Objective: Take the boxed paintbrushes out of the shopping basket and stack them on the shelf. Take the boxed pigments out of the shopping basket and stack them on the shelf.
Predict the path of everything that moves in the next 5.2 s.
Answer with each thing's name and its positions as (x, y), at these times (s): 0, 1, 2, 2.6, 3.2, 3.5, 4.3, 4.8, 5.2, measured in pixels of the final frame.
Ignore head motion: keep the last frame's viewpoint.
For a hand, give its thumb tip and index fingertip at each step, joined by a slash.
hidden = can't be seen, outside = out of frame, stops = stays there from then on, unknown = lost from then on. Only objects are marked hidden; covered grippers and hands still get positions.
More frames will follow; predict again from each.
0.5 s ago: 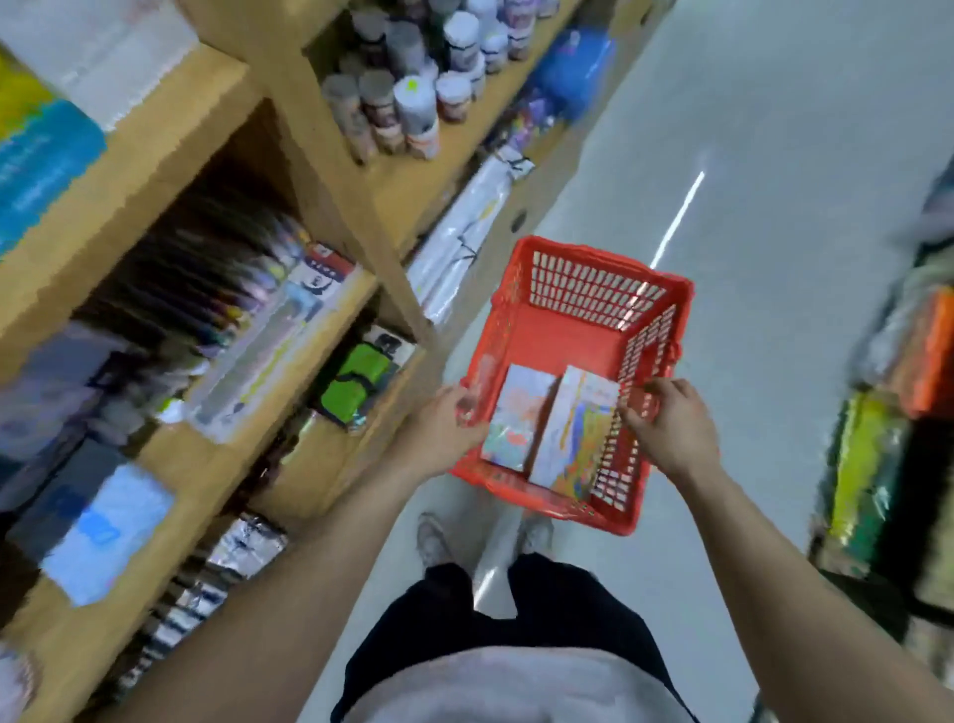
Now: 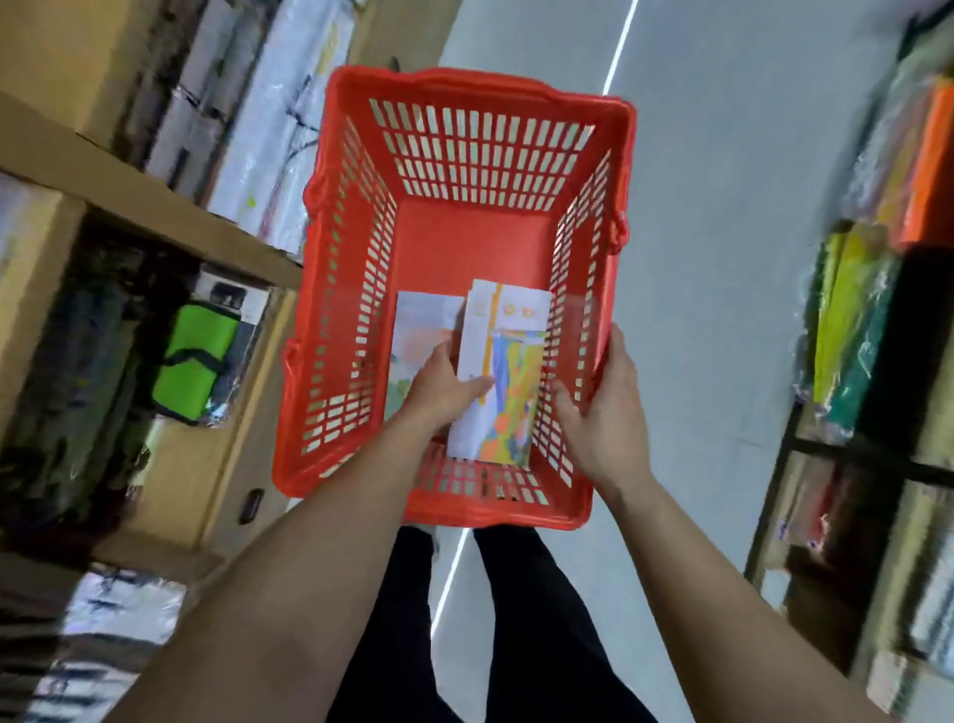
stack of narrow white paint boxes with colorful artwork: (499, 373) (449, 378) hidden hidden hidden hidden hidden hidden hidden
square 18-color paint box with pastel artwork: (423, 346) (423, 346) (423, 346) (423, 346) (423, 346) (423, 346) (423, 346) (452, 366) (441, 370)
left hand: (489, 383)/(464, 353) (446, 383)/(425, 329) unknown
right hand: (556, 386)/(599, 326) (534, 376)/(602, 321) unknown

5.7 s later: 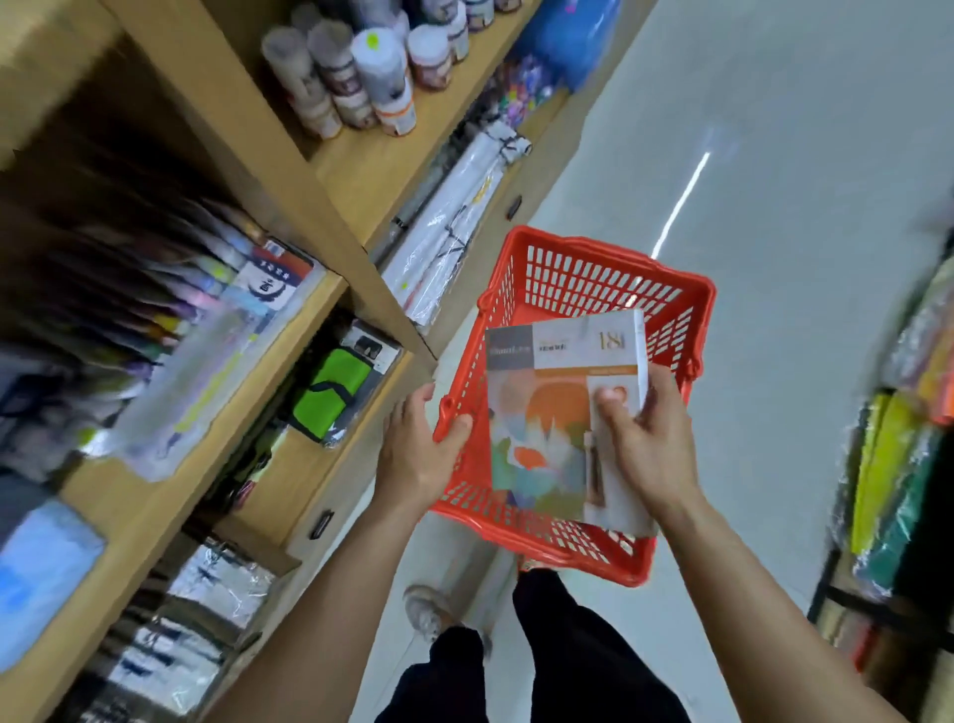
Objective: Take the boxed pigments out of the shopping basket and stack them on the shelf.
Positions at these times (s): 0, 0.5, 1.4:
square 18-color paint box with pastel artwork: (568, 422) outside outside
left hand: (465, 414)/(431, 384) outside unknown
right hand: (606, 389)/(617, 369) (172, 657)/outside outside

